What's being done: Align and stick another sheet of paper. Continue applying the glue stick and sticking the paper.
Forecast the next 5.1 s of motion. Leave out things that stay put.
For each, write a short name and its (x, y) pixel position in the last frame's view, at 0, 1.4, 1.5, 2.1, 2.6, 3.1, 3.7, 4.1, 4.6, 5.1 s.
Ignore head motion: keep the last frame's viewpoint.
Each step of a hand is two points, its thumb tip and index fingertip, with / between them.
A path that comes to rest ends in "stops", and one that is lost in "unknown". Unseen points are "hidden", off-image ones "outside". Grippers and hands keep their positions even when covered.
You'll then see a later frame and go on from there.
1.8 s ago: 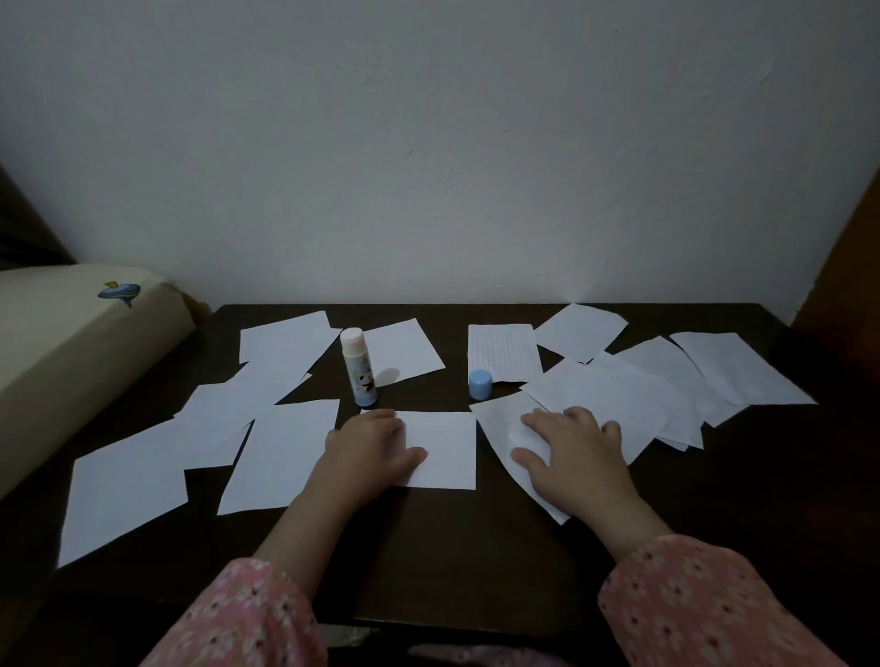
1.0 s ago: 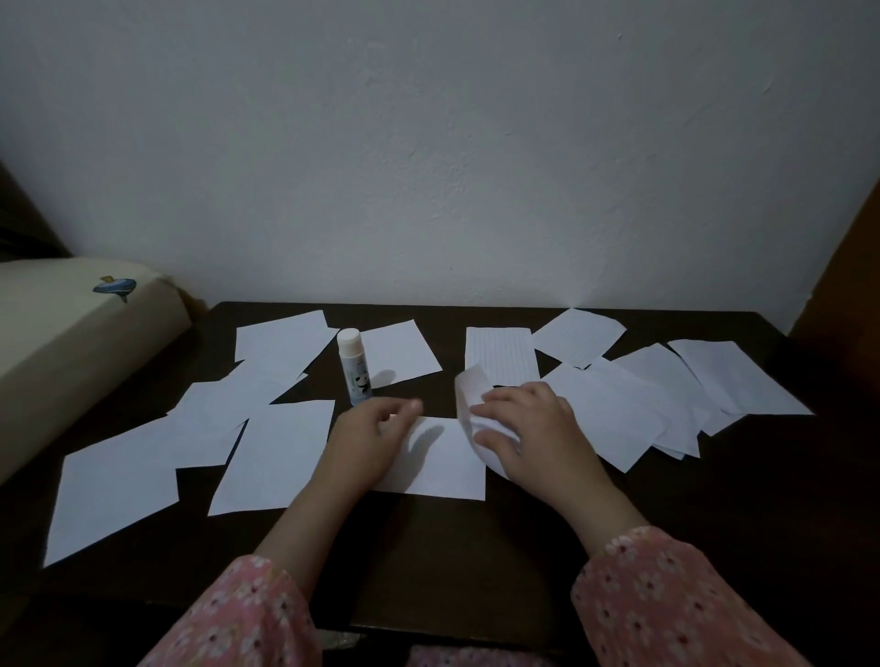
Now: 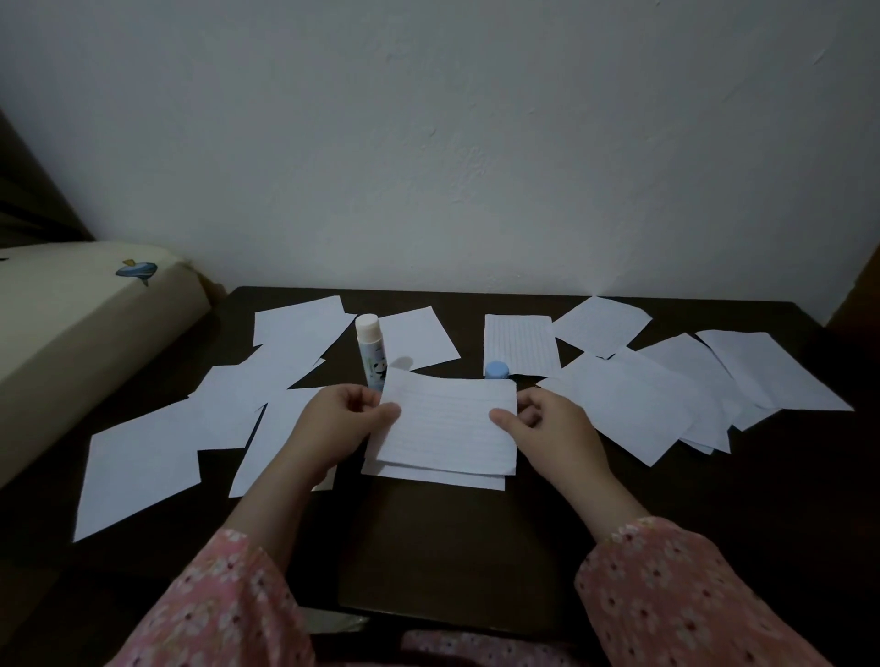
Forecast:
white and blue glue stick: (373, 352) (373, 352) (373, 352) (373, 352) (373, 352) (373, 352) (373, 352) (349, 346) (334, 385) (409, 395)
lined white paper sheet: (447, 425) (442, 445) (444, 446) (443, 444) (447, 444) (443, 446) (435, 445) (443, 442) (463, 445) (527, 450)
white paper sheet: (282, 436) (282, 436) (282, 436) (282, 436) (282, 436) (282, 436) (282, 436) (282, 436) (321, 444) (399, 447)
left hand: (400, 401)/(392, 406) (417, 411)/(410, 386) (439, 420)/(441, 387) (442, 434)/(414, 394) (462, 454)/(452, 406) (400, 456)/(409, 405) (374, 368)/(338, 349) (357, 357)/(351, 354) (356, 431)/(325, 395) (431, 440)/(409, 396)
right hand: (492, 406)/(506, 407) (468, 411)/(475, 379) (452, 426)/(453, 392) (459, 443)/(478, 400) (457, 450)/(457, 405) (496, 448)/(479, 408) (449, 433)/(450, 395) (409, 441)/(417, 401) (429, 446)/(439, 408) (495, 456)/(502, 410)

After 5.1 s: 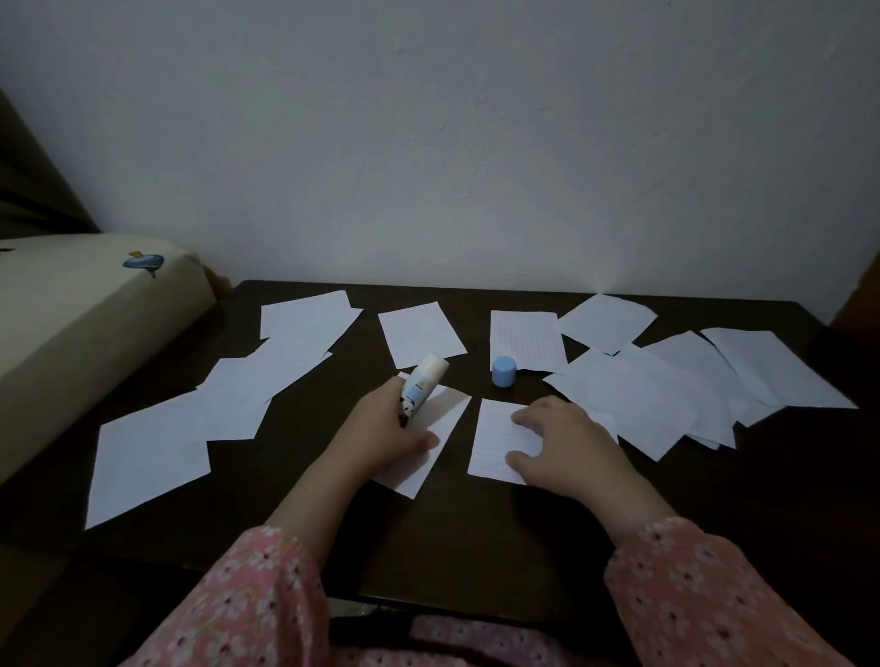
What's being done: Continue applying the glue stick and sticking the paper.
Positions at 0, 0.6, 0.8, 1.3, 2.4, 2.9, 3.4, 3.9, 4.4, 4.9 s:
white and blue glue stick: (419, 388) (377, 390) (392, 390) (411, 394) (429, 375) (464, 399) (452, 394) (396, 387) (361, 383) (349, 353)
lined white paper sheet: (533, 444) (555, 456) (561, 453) (562, 477) (570, 484) stops
white paper sheet: (413, 437) (411, 426) (411, 417) (434, 420) (431, 414) (417, 411) stops
left hand: (439, 433)/(417, 390) (388, 446)/(373, 403) (408, 431)/(385, 397) (423, 434)/(411, 398) (438, 373)/(436, 360) (479, 395)/(478, 375) (466, 395)/(463, 375) (409, 389)/(407, 365) (373, 382)/(369, 357) (374, 365)/(355, 340)
right hand: (502, 449)/(509, 405) (495, 426)/(472, 376) (504, 432)/(500, 392) (491, 412)/(484, 381) (469, 442)/(465, 404) (477, 438)/(470, 394) (470, 442)/(463, 404) (469, 442)/(465, 402) (470, 441)/(465, 402) (463, 443)/(465, 403)

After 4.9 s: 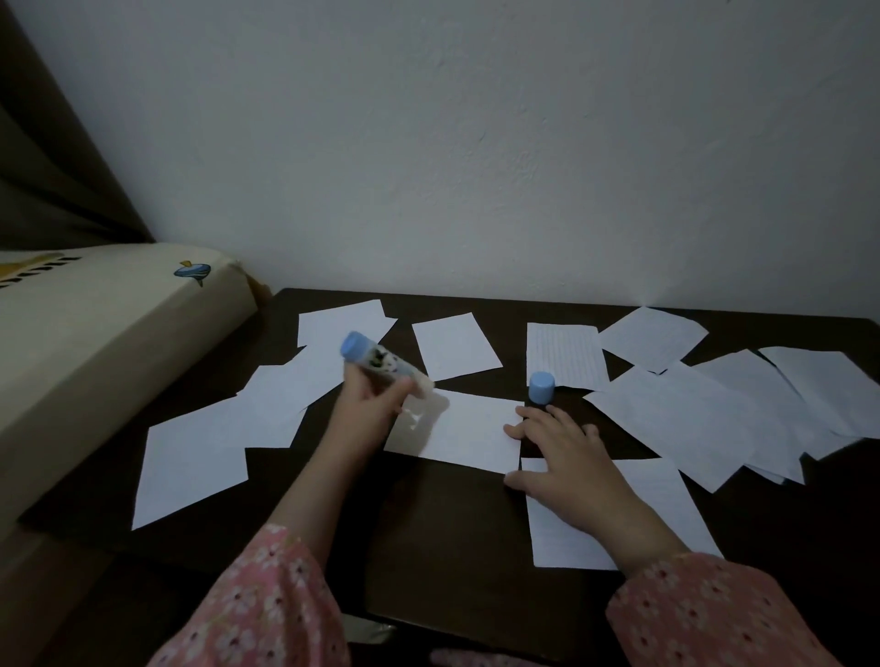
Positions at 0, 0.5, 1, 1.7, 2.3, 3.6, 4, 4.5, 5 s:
white and blue glue stick: (385, 366) (497, 364) (505, 372) (434, 363) (374, 352) (397, 347) (466, 395) (466, 411) (452, 406)
left hand: (409, 378)/(391, 352) (505, 382)/(494, 343) (509, 391)/(506, 351) (441, 382)/(437, 340) (391, 356)/(368, 336) (416, 350)/(392, 330) (477, 416)/(470, 370) (473, 436)/(475, 385) (456, 432)/(461, 374)
right hand: (498, 462)/(500, 420) (499, 458)/(498, 429) (499, 459)/(500, 429) (500, 460)/(499, 426) (498, 457)/(497, 426) (490, 447)/(491, 425) (483, 456)/(485, 416) (476, 450)/(483, 425) (476, 450)/(483, 426)

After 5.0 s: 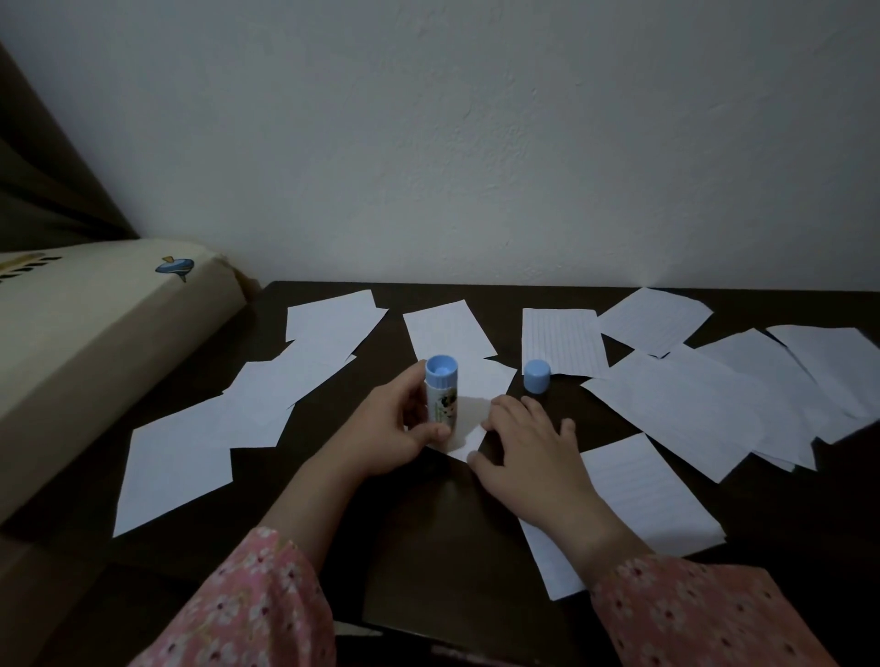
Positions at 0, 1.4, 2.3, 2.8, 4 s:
white and blue glue stick: (441, 399) (396, 348) (469, 359) (420, 351) (386, 356)
white paper sheet: (459, 407) (449, 429) (440, 451) (436, 446) (448, 434)
left hand: (446, 426)/(449, 365) (414, 353)/(393, 332) (481, 376)/(471, 334) (431, 372)/(420, 328) (398, 355)/(379, 343)
right hand: (467, 444)/(476, 418) (471, 425)/(474, 406) (466, 441)/(476, 398) (466, 442)/(476, 396) (469, 442)/(492, 409)

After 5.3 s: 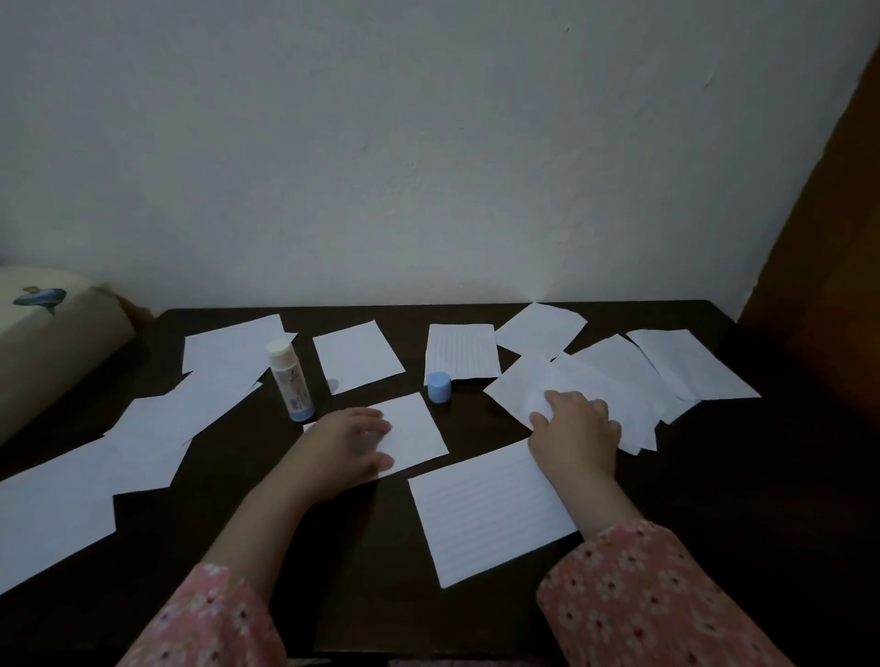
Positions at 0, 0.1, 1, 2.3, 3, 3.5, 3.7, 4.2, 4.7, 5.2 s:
white paper sheet: (381, 437) (380, 438) (361, 477) (361, 477) hidden hidden hidden hidden hidden hidden
lined white paper sheet: (557, 393) (556, 394) (398, 407) (372, 438) (373, 442) (371, 442) (368, 444) (372, 450) stops
left hand: (394, 453)/(396, 417) (394, 453)/(396, 417) (363, 394)/(354, 376) (333, 432)/(326, 427) (388, 429)/(387, 395) (372, 431)/(362, 405) (357, 442)/(337, 410) (360, 437)/(345, 410) (376, 444)/(342, 409) (396, 454)/(387, 414)
right hand: (539, 407)/(550, 389) (543, 407)/(552, 387) (413, 407)/(404, 392) (421, 414)/(428, 401) (388, 427)/(377, 394) (380, 435)/(380, 399) (378, 438)/(384, 398) (376, 441)/(396, 404) (391, 448)/(412, 401) (398, 453)/(397, 408)

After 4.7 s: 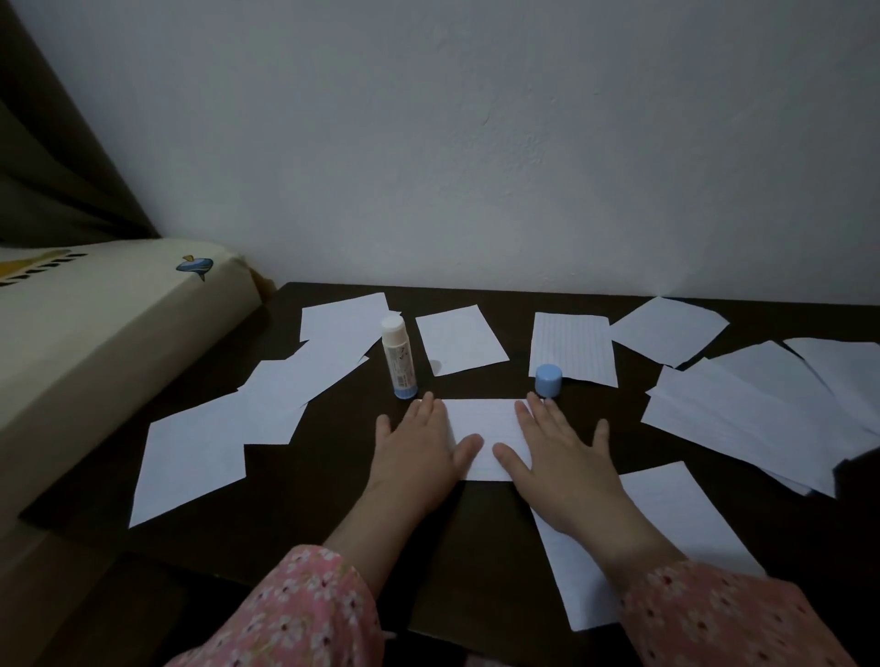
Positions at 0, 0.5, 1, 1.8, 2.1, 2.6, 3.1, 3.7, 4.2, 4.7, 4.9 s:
white and blue glue stick: (399, 358) (399, 358) (399, 358) (398, 353) (378, 348) (483, 399) (430, 389) (429, 390) (407, 357) (381, 353) (383, 355)
lined white paper sheet: (641, 542) (641, 542) (641, 542) (641, 542) (641, 542) (627, 534) (551, 507) (540, 512) (509, 486) stops
lined white paper sheet: (480, 439) (486, 440) (487, 441) (481, 421) (485, 404) (609, 420) (575, 453) (560, 464) (526, 445) stops
left hand: (479, 432)/(444, 392) (502, 447)/(492, 403) (437, 453)/(445, 405) (415, 368)/(386, 346) (404, 367)/(393, 354) (535, 477)/(474, 409) (466, 444)/(418, 398) (467, 444)/(421, 402) (420, 374)/(389, 363) (384, 365)/(366, 363) (384, 365)/(369, 364)
right hand: (495, 440)/(518, 392) (503, 445)/(503, 398) (529, 452)/(526, 400) (507, 424)/(533, 372) (515, 401)/(526, 352) (642, 396)/(644, 364) (592, 446)/(596, 403) (578, 465)/(562, 423) (482, 377)/(488, 359) (441, 376)/(451, 363) (457, 390)/(462, 382)

